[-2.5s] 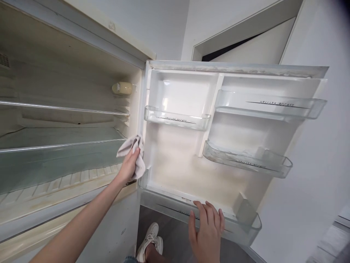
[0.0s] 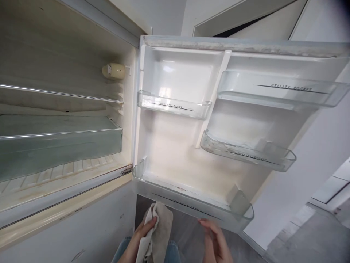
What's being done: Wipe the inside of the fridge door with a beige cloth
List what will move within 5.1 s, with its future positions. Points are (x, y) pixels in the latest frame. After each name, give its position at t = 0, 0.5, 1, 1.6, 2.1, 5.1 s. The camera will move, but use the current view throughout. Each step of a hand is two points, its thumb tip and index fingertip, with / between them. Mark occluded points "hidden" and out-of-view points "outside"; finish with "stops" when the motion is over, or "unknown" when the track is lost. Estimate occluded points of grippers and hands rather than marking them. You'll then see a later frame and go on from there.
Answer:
beige cloth: hidden hidden (301, 219) outside (276, 181) hidden
white fridge door with clear shelves: (211, 128) (211, 128) (201, 129) (202, 129) (200, 127) (206, 130)

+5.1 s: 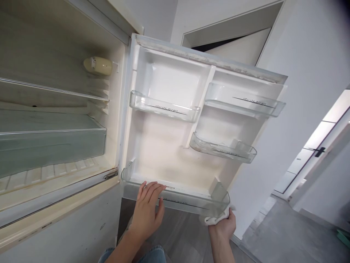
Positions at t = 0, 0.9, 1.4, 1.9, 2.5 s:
beige cloth: hidden (209, 222) (222, 205) (235, 187) (219, 221)

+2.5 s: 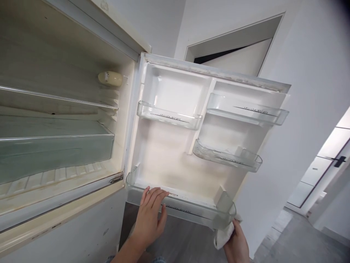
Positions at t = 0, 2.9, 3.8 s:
beige cloth: (225, 233) (148, 41) hidden
white fridge door with clear shelves: (200, 140) hidden (187, 141)
right hand: (231, 216)/(227, 210) (152, 46)/(156, 56) unknown

